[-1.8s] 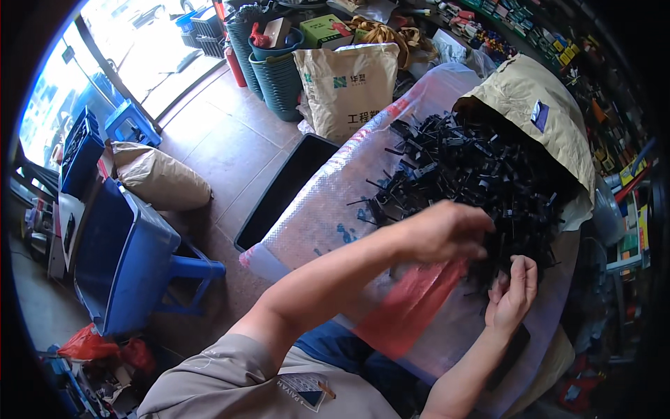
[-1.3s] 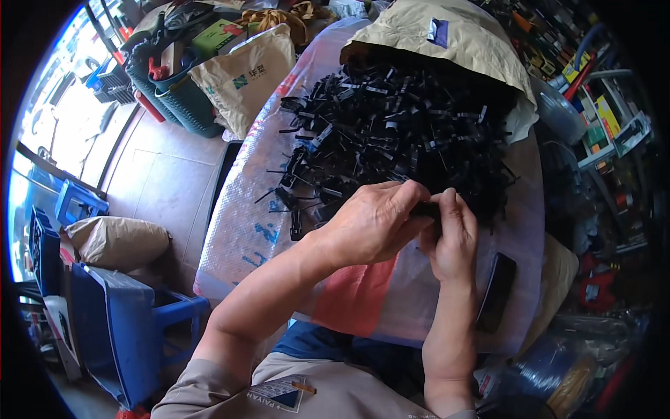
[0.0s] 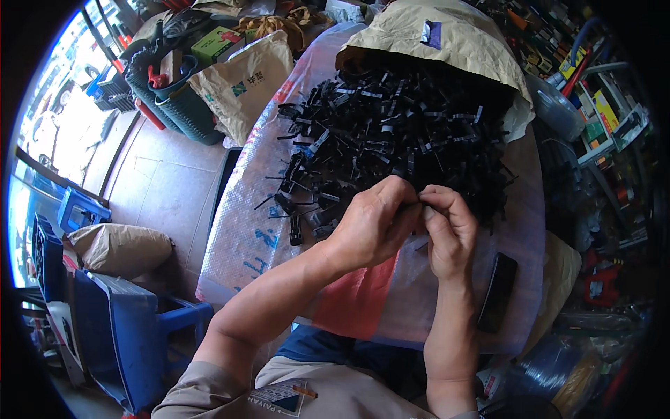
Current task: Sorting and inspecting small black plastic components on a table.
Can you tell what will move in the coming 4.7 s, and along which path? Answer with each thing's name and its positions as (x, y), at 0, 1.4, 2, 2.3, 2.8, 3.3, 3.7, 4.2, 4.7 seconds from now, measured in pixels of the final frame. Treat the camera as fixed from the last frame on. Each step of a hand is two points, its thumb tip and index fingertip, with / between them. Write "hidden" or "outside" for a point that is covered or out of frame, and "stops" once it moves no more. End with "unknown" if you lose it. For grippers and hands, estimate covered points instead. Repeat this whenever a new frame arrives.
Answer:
small black plastic part: (409, 205) (368, 159) hidden hidden hidden hidden hidden hidden hidden
small black plastic part: hidden (354, 221) (400, 189) (418, 205) (410, 212) (416, 211) (407, 181) (410, 218) hidden
left hand: (413, 211)/(411, 203) (365, 171)/(377, 158) (388, 212)/(389, 181) (394, 226)/(404, 197) (411, 221)/(420, 199) (416, 218)/(418, 205) (403, 190)/(413, 173) (411, 232)/(416, 211) (352, 193)/(339, 192)
right hand: (427, 210)/(423, 199) (377, 253)/(386, 235) (415, 209)/(418, 205) (428, 210)/(435, 189) (430, 207)/(428, 205) (425, 213)/(429, 200) (422, 219)/(425, 213) (419, 225)/(417, 224) (406, 214)/(404, 207)

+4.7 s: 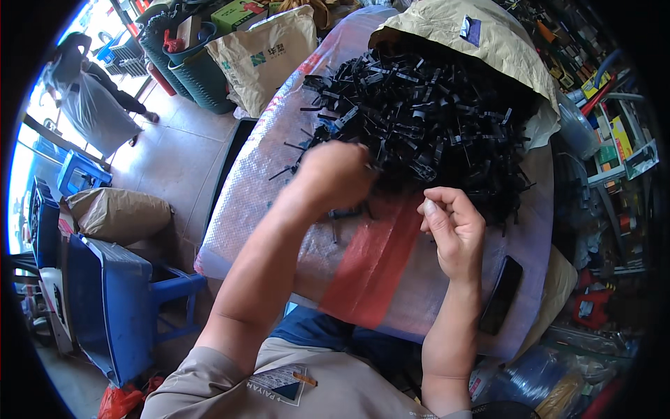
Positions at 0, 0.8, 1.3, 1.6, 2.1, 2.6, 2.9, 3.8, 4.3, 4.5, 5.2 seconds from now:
small black plastic part: hidden (427, 176) (429, 195) (440, 178) (441, 185) (424, 190) (414, 172) (345, 154) hidden hidden hidden
small black plastic part: hidden hidden hidden hidden hidden hidden hidden (400, 204) (431, 181) (422, 194) (416, 193)
left hand: (371, 175)/(356, 172) (426, 184)/(419, 166) (432, 210)/(429, 188) (435, 189)/(442, 174) (430, 173)/(429, 182) (439, 193)/(436, 188) (432, 179)/(432, 172) (359, 104)/(365, 118) (425, 189)/(418, 172) (417, 184)/(418, 173) (429, 200)/(428, 189)
right hand: (428, 202)/(426, 195) (429, 212)/(432, 206) (441, 206)/(440, 209) (446, 197)/(450, 185) (445, 196)/(455, 184) (450, 198)/(448, 187) (444, 199)/(446, 185) (415, 197)/(417, 192) (442, 197)/(438, 191) (435, 203)/(437, 187) (443, 199)/(442, 188)

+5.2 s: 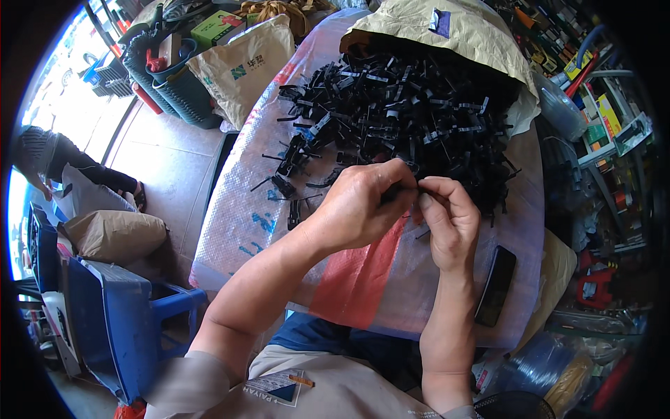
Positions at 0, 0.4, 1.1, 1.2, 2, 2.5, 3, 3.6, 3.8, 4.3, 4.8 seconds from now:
small black plastic part: (396, 193) (411, 202) (412, 198) (407, 201) (277, 136) hidden hidden hidden hidden hidden hidden
small black plastic part: hidden hidden hidden hidden (336, 215) (414, 201) (420, 200) (404, 194) (411, 198) (426, 204) (428, 200)
left hand: (409, 198)/(408, 187) (413, 204)/(414, 190) (412, 212)/(415, 189) (411, 218)/(414, 192) (270, 96)/(282, 94) (352, 155)/(362, 137) (410, 205)/(419, 190) (409, 198)/(404, 192) (414, 206)/(407, 196) (421, 217)/(416, 206) (422, 211)/(430, 205)
right hand: (424, 197)/(422, 185) (427, 198)/(428, 189) (423, 205)/(424, 205) (420, 207)/(419, 209) (355, 224)/(348, 211) (433, 189)/(421, 191) (436, 182)/(427, 186) (424, 195)/(420, 184) (426, 199)/(421, 186) (437, 205)/(430, 193) (432, 207)/(432, 205)

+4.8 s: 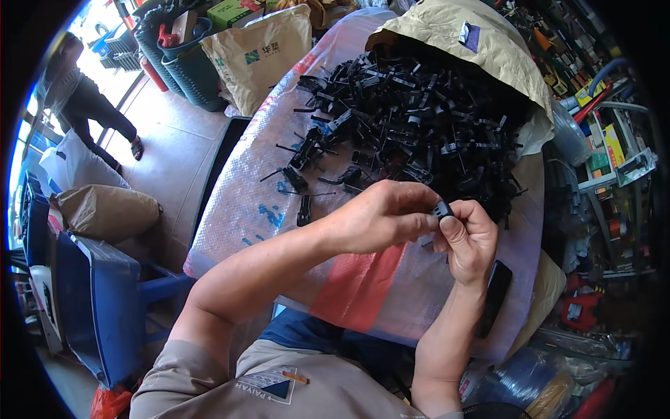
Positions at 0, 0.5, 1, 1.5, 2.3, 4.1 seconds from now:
small black plastic part: (442, 211) (421, 214) (354, 161) hidden hidden hidden
small black plastic part: hidden hidden (373, 215) (404, 191) (425, 210) hidden
left hand: (436, 221)/(443, 215) (419, 229)/(424, 209) (371, 137)/(374, 138) (402, 204)/(406, 173) (420, 217)/(423, 204) (409, 212)/(415, 184)
right hand: (444, 217)/(443, 215) (431, 224)/(426, 219) (365, 252)/(378, 244) (417, 208)/(421, 200) (435, 213)/(440, 202) (420, 208)/(423, 204)

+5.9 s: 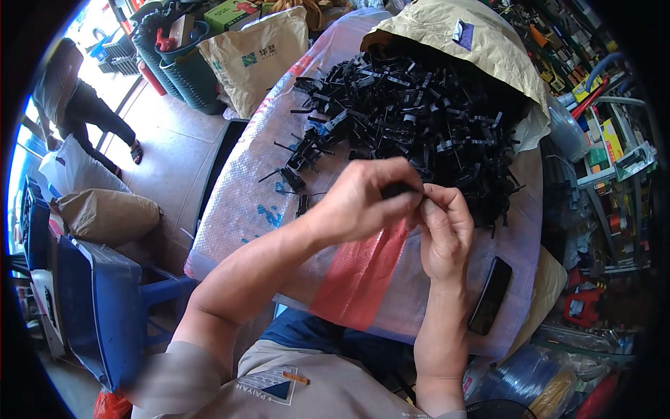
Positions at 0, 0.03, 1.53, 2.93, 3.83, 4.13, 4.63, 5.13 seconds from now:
small black plastic part: hidden hidden hidden hidden (297, 181) (342, 175) (427, 185) (423, 180)
left hand: (412, 194)/(413, 186) (408, 183)/(409, 177) (400, 218)/(414, 179) (407, 225)/(409, 203) (316, 141)/(297, 113) (343, 187)/(340, 161) (424, 205)/(427, 175) (437, 193)/(435, 173)
right hand: (425, 204)/(426, 191) (423, 202)/(424, 189) (408, 207)/(413, 198) (420, 215)/(422, 215) (391, 220)/(391, 211) (389, 217)/(389, 206) (444, 205)/(447, 193) (451, 200)/(450, 194)

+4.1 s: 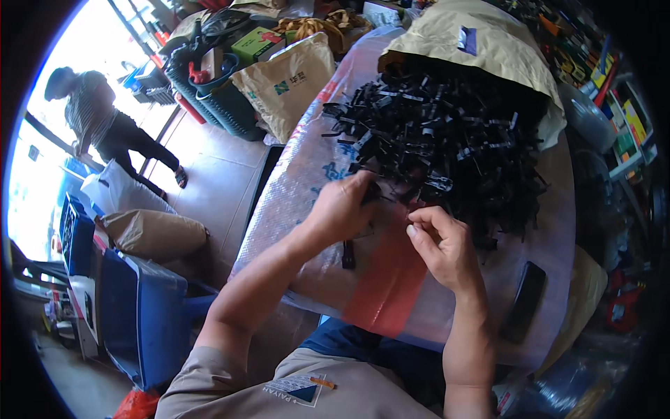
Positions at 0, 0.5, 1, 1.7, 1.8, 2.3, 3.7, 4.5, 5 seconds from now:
small black plastic part: (372, 192) (445, 194) (442, 190) (451, 214) (451, 214) hidden hidden hidden hidden
small black plastic part: hidden hidden hidden hidden hidden (442, 191) (453, 208) (492, 205) (486, 202)
left hand: (374, 202)/(370, 179) (447, 214)/(448, 185) (456, 201)/(454, 182) (454, 229)/(461, 205) (455, 229)/(461, 206) (443, 197)/(464, 185) (452, 214)/(446, 206) (459, 213)/(458, 180) (452, 208)/(449, 168)
right hand: (415, 228)/(415, 217) (464, 212)/(465, 200) (473, 207)/(471, 201) (464, 220)/(464, 221) (464, 221)/(463, 223) (460, 215)/(460, 201) (467, 208)/(464, 199) (512, 193)/(497, 186) (498, 201)/(497, 187)

